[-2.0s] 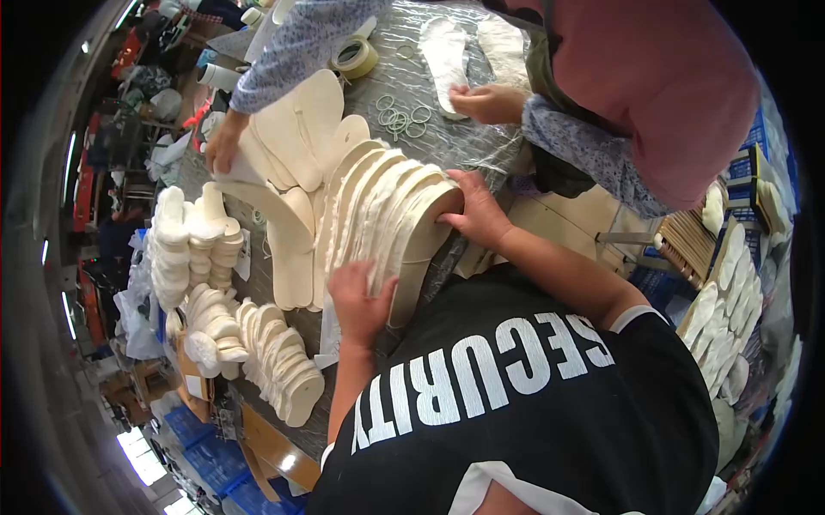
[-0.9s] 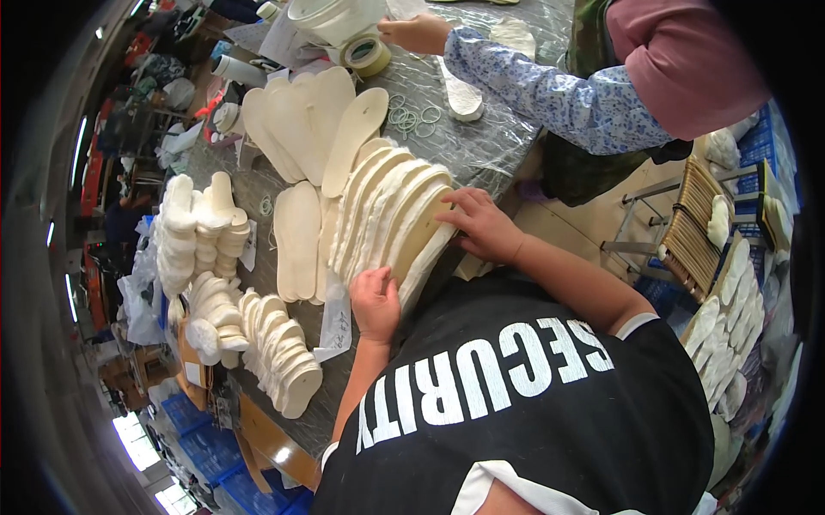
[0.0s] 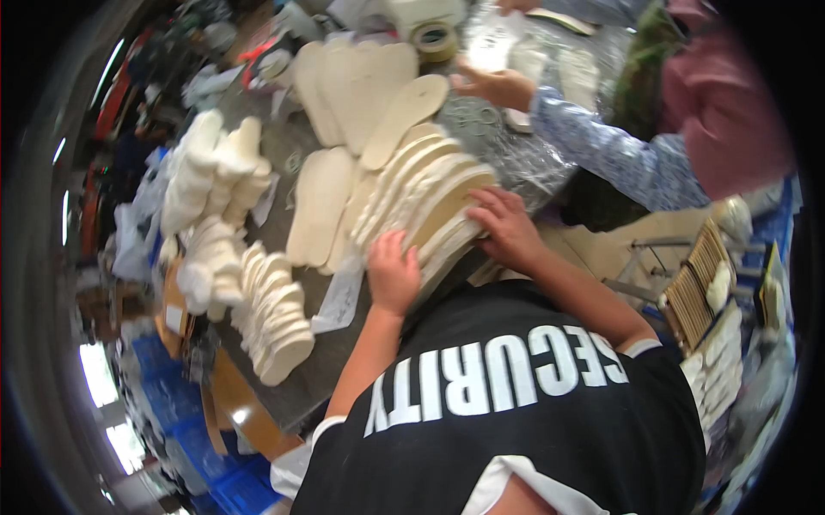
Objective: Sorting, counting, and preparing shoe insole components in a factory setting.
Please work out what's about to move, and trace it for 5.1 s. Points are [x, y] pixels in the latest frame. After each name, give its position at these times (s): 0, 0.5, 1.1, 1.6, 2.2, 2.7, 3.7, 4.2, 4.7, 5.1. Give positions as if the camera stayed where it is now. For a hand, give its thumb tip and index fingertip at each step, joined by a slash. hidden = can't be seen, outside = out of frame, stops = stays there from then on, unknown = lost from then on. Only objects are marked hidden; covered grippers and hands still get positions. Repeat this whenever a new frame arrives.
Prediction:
left hand: [411, 250]/[403, 235] [433, 249]/[427, 234] [417, 245]/[415, 237] [436, 273]/[424, 250] [374, 212]/[370, 205] [399, 200]/[395, 194] [410, 207]/[409, 201] [403, 205]/[406, 195] [420, 229]/[412, 192] [422, 232]/[423, 205]
right hand: [481, 243]/[470, 216] [495, 241]/[485, 212] [500, 243]/[485, 215] [484, 240]/[472, 205] [471, 246]/[436, 210] [475, 246]/[441, 212] [474, 257]/[429, 210] [468, 249]/[430, 208] [471, 259]/[436, 212] [473, 259]/[441, 213]

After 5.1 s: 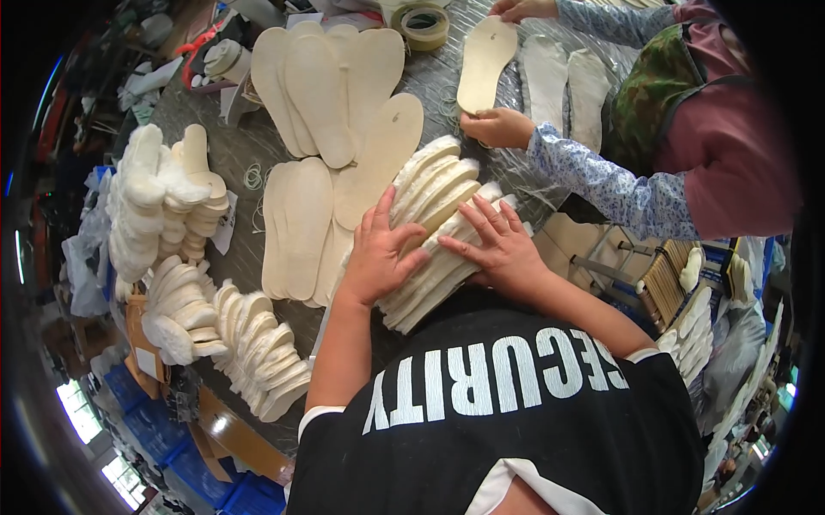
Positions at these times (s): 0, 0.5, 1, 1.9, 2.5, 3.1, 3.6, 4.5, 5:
stack of fleece-lined insoles: [436, 234] [436, 232] [439, 228] [436, 237] [445, 232] [438, 240] [434, 237] [436, 234] [427, 254]
white paper label with handwriting: [318, 337] [318, 337] [318, 337] [318, 337] [318, 337] [318, 337] [318, 337] [318, 337] [349, 328]
left hand: [419, 260]/[418, 230] [445, 286]/[425, 236] [446, 290]/[424, 245] [465, 295]/[440, 223] unknown
right hand: [475, 282]/[442, 241] [474, 280]/[444, 234] [469, 274]/[448, 228] [470, 195]/[450, 151] [503, 202]/[480, 158] [450, 217]/[430, 163] [439, 263]/[399, 230] [435, 257]/[410, 232] [451, 246]/[432, 234]

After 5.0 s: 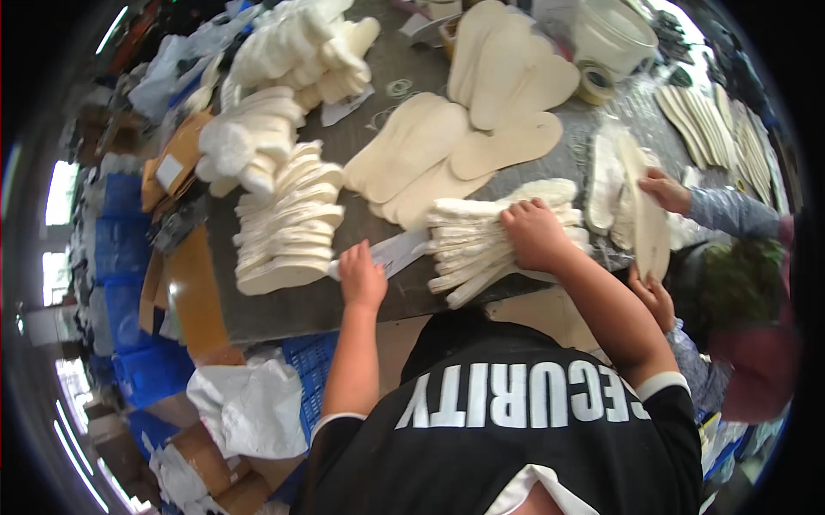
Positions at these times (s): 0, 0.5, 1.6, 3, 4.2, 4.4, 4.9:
stack of fleece-lined insoles: [496, 238] [494, 237] [491, 249] [486, 214] [485, 211] [486, 211] [480, 215]
flat cream insole: [647, 219] [647, 219] [546, 177] [511, 322] [514, 291] [505, 289] [504, 296]
left hand: [379, 266]/[365, 244] [355, 248]/[348, 242] [446, 190]/[446, 178] [467, 283]/[471, 270] [487, 285]/[490, 272] [483, 284]/[485, 271] [491, 291]/[494, 277]
right hand: [519, 244]/[511, 226] [497, 237]/[495, 219] [510, 252]/[497, 215] [511, 232]/[492, 173] [516, 240]/[498, 174] [515, 240]/[498, 180] [512, 239]/[495, 173]

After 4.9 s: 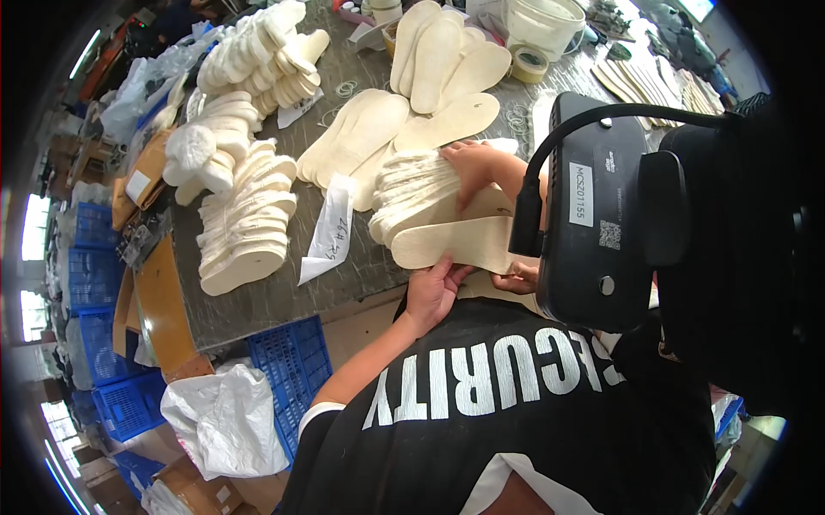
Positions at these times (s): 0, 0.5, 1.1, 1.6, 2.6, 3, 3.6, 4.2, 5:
stack of fleece-lined insoles: [432, 191] [439, 191] [436, 196] [446, 189] [452, 188] [448, 197] [448, 192] [435, 168] [432, 143]
flat cream insole: [454, 243] [467, 258] [634, 151] [634, 151] [634, 151] [634, 151] hidden hidden hidden
white paper label with handwriting: [330, 229] [330, 229] [330, 229] [330, 229] [335, 209] [330, 215] [325, 204] stops
left hand: [448, 258]/[450, 245] [445, 270]/[448, 253] [432, 276]/[443, 274] [413, 253]/[406, 230] [352, 231]/[345, 224] [367, 244]/[360, 238] [418, 317]/[415, 315] [475, 319]/[471, 312] [439, 452]/[436, 464]
right hand: [465, 209]/[444, 152] [466, 214]/[447, 158] [472, 217]/[450, 156] [470, 218]/[457, 151] [479, 202]/[459, 161] [473, 204]/[453, 171] [476, 196]/[458, 168] [479, 174]/[447, 135] [476, 149]/[452, 115]

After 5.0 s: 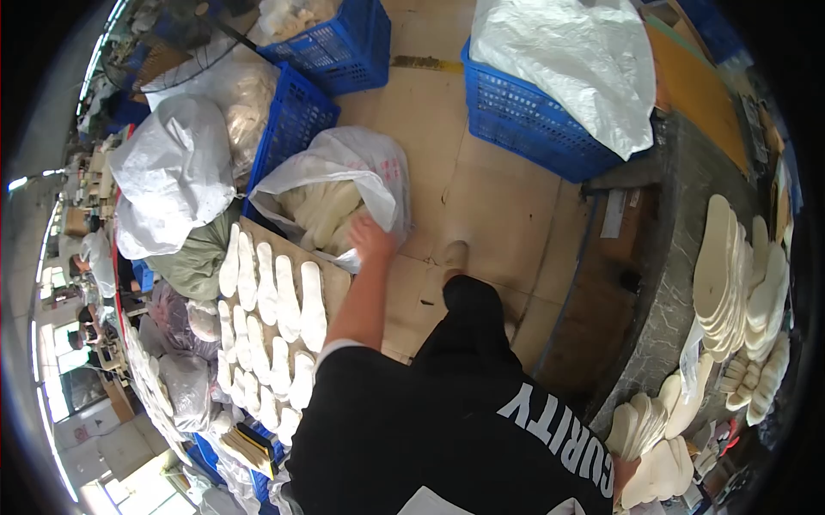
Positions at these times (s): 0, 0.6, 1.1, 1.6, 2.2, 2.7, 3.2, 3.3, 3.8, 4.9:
stack of fleece-lined insoles: [638, 427] [614, 330] [562, 217] [570, 158] [547, 139] [542, 139] [437, 98] [399, 116] [390, 319] [616, 423]
white woven sack with red writing: [338, 196] [330, 202] [342, 212] [337, 206] [337, 206] [337, 206] [271, 235] [278, 255] [278, 255] hidden
small bundle of cream insoles: hidden [366, 242] [366, 242] [370, 240] [346, 248] [355, 241] hidden hidden hidden hidden
left hand: [389, 238]/[373, 224] [412, 268]/[416, 263] [419, 265]/[417, 269] [382, 270]/[388, 255] [364, 278]/[362, 267] [371, 270]/[372, 259] [405, 226]/[406, 229] [443, 241]/[443, 246] [549, 294]/[548, 298] [635, 403]/[644, 401]
right hand: [614, 454]/[637, 452] [627, 380]/[646, 358] [581, 245]/[582, 232] [592, 159]/[587, 153] [568, 126]/[566, 130] [571, 108]/[566, 116] [466, 72]/[454, 90] [427, 80]/[414, 103] [390, 302]/[388, 328] [602, 432]/[624, 429]

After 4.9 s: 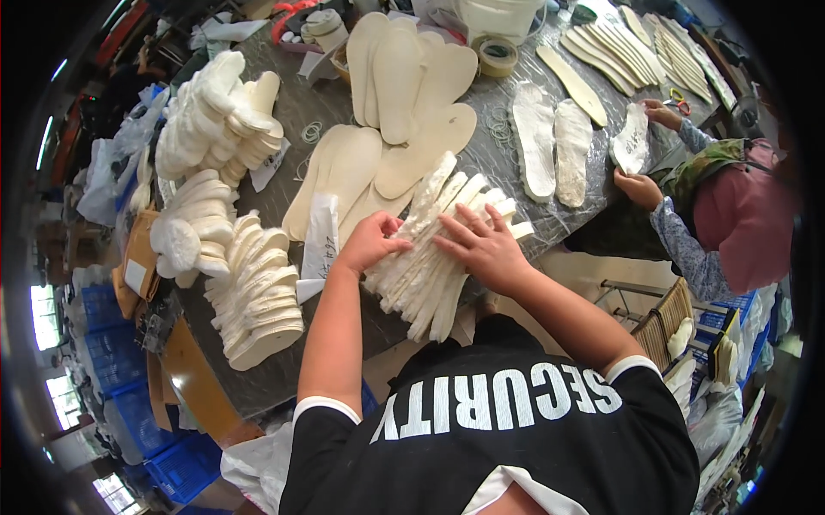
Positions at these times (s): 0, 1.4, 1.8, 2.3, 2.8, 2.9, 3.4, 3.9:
left hand: [407, 247]/[395, 232] [411, 253]/[414, 233] [424, 273]/[423, 240] [426, 270]/[423, 238] [435, 283]/[417, 237] [435, 281]/[417, 235] [432, 278]/[414, 235] [430, 283]/[412, 240]
right hand: [463, 258]/[436, 238] [469, 261]/[443, 242] [470, 265]/[447, 241] [474, 259]/[452, 236] [462, 262]/[453, 228] [466, 275]/[459, 239] [502, 319]/[514, 290] [592, 236]/[619, 216]

